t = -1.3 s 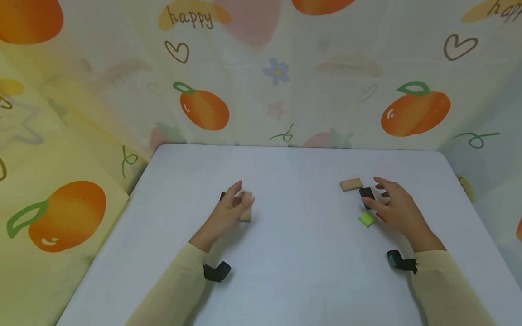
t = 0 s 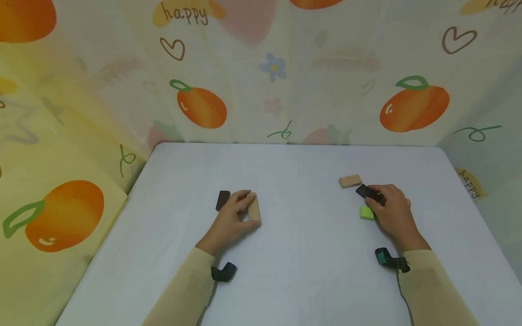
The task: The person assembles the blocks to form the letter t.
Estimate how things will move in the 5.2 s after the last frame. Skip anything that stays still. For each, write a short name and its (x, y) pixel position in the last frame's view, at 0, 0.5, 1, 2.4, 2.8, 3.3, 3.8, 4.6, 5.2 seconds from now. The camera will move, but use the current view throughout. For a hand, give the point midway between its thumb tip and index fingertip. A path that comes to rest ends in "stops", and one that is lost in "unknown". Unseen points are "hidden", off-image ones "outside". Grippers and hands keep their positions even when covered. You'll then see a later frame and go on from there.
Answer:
long light wooden block: (254, 210) (269, 219) (285, 232) (289, 229) stops
dark brown block: (368, 193) (368, 193) (368, 193) (339, 197) (323, 208) (311, 206) (302, 208) stops
left hand: (253, 207) (269, 217) (285, 231) stops
right hand: (362, 193) (362, 192) (361, 193) (332, 197) (316, 207) (304, 206) (296, 207) stops

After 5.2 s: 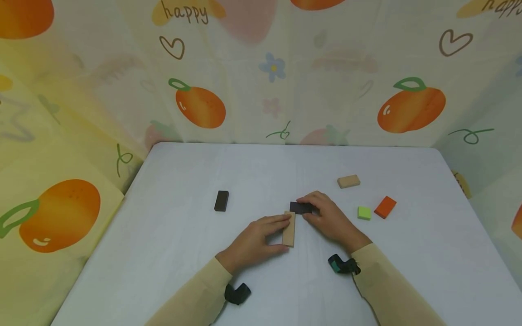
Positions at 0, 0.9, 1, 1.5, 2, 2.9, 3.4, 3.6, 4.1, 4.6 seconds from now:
dark brown block: (222, 201) (222, 201) (222, 201) (222, 201) (222, 201) (219, 199) (223, 198) (224, 198) (230, 196) (244, 199)
left hand: (284, 234) (252, 200) (248, 198) (221, 189) (210, 181) (218, 193) (222, 194) (223, 194) (228, 194) (242, 197)

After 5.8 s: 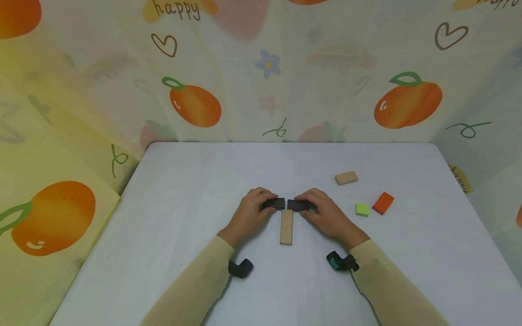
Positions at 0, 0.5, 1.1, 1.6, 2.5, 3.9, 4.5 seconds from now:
left hand: (272, 203) (274, 204) (275, 204) (289, 218) (290, 221) unknown
right hand: (292, 205) (292, 205) (292, 205) (293, 202) (306, 189) (340, 177) (342, 177)

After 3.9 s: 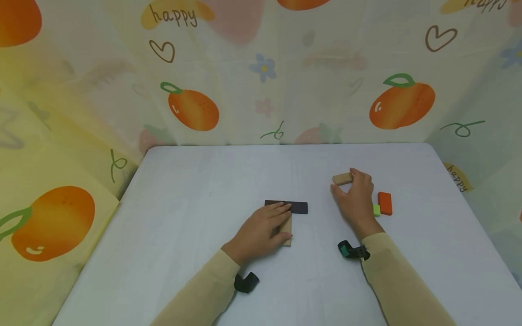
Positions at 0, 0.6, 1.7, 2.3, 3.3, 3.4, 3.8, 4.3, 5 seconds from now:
short light wooden block: (343, 178) (343, 179) (305, 185) (295, 187) (286, 192) stops
right hand: (337, 177) (339, 177) (301, 184) (293, 183) (283, 187) (283, 187) (283, 187) (284, 182) (291, 174)

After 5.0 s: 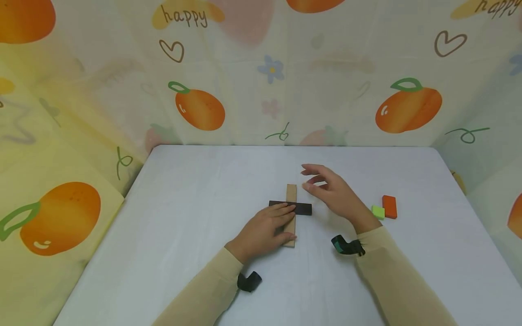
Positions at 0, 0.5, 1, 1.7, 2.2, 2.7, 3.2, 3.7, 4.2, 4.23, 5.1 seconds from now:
lime green square block: (378, 212) (378, 212) (378, 212) (378, 212) (378, 212) (372, 214) (373, 215) (366, 219) (364, 221) (364, 221) (351, 224)
right hand: (297, 176) (319, 170) (345, 172) (371, 189) (370, 197) (364, 203) (359, 212) (356, 220) (355, 221) (355, 221) (343, 223)

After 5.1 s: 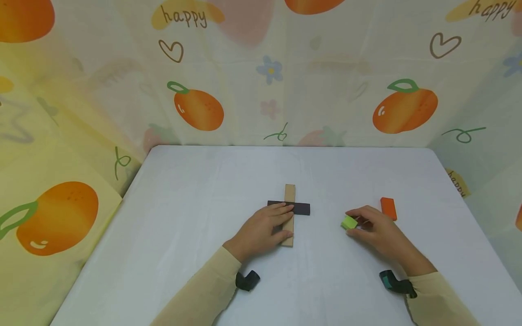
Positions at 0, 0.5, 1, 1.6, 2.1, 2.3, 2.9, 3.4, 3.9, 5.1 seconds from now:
lime green square block: (349, 223) (335, 231) (324, 240) (309, 255) (306, 257) (304, 257) (295, 256) (292, 254) stops
right hand: (341, 223) (327, 231) (316, 240) (300, 256) (303, 256) (302, 256) (294, 258) (291, 256) (289, 256) (313, 227)

